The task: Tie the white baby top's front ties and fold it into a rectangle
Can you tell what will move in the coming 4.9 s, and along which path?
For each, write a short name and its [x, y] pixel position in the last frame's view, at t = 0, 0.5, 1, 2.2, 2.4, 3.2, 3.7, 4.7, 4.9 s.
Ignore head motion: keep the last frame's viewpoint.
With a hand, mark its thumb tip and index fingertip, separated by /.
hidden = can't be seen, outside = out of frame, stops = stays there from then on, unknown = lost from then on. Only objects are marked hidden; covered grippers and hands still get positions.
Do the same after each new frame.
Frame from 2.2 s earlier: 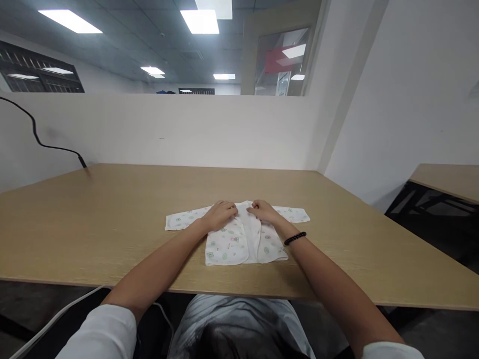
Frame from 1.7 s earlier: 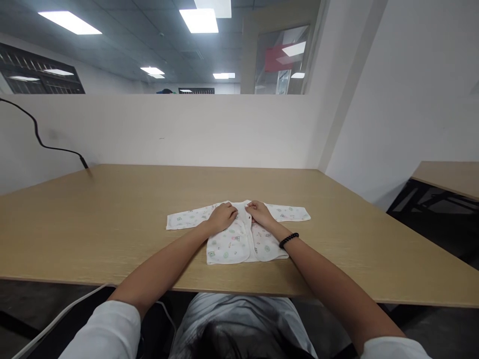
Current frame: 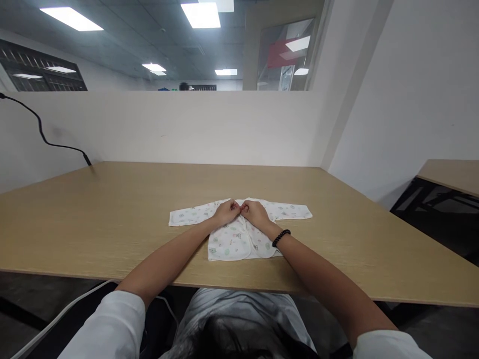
right hand: [244, 212]/[241, 212] [244, 213]/[243, 215] [245, 212]/[245, 214] [244, 210]/[243, 212] [245, 211]/[244, 213] [245, 208]/[245, 212] [244, 214]/[241, 211] [241, 217]/[249, 218] [244, 223]/[246, 222]

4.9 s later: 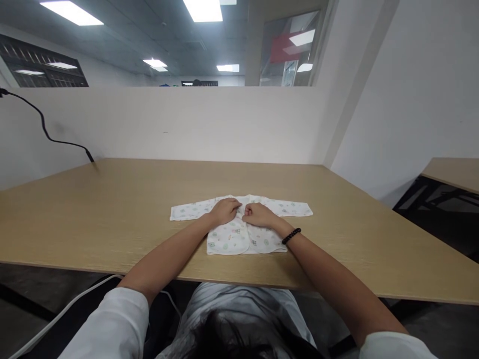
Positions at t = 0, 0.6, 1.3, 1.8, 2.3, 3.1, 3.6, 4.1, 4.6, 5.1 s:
left hand: [233, 210]/[243, 208] [235, 209]/[239, 209] [244, 218]/[243, 217] [246, 217]/[240, 219] [240, 218]/[239, 219] [240, 218]/[241, 212] [239, 213]/[242, 213] [242, 219]/[247, 211] [239, 219]/[239, 218] [246, 231]/[240, 228]
right hand: [245, 220]/[248, 218] [251, 214]/[250, 214] [251, 216]/[247, 214] [250, 218]/[246, 217] [248, 218]/[245, 218] [247, 217]/[246, 218] [237, 229]/[249, 225] [250, 229]/[250, 225] [257, 224]/[254, 220] [253, 228]/[250, 228]

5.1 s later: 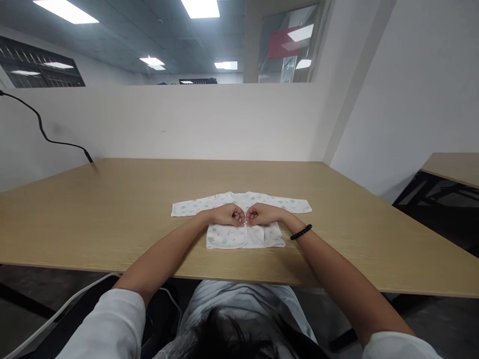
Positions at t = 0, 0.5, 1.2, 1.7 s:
left hand: [246, 229]/[240, 226] [244, 229]/[239, 227] [242, 226]/[236, 226] [245, 217]/[245, 209]
right hand: [253, 226]/[250, 226] [250, 226]/[248, 226] [247, 225]/[253, 223] [257, 241]/[261, 235]

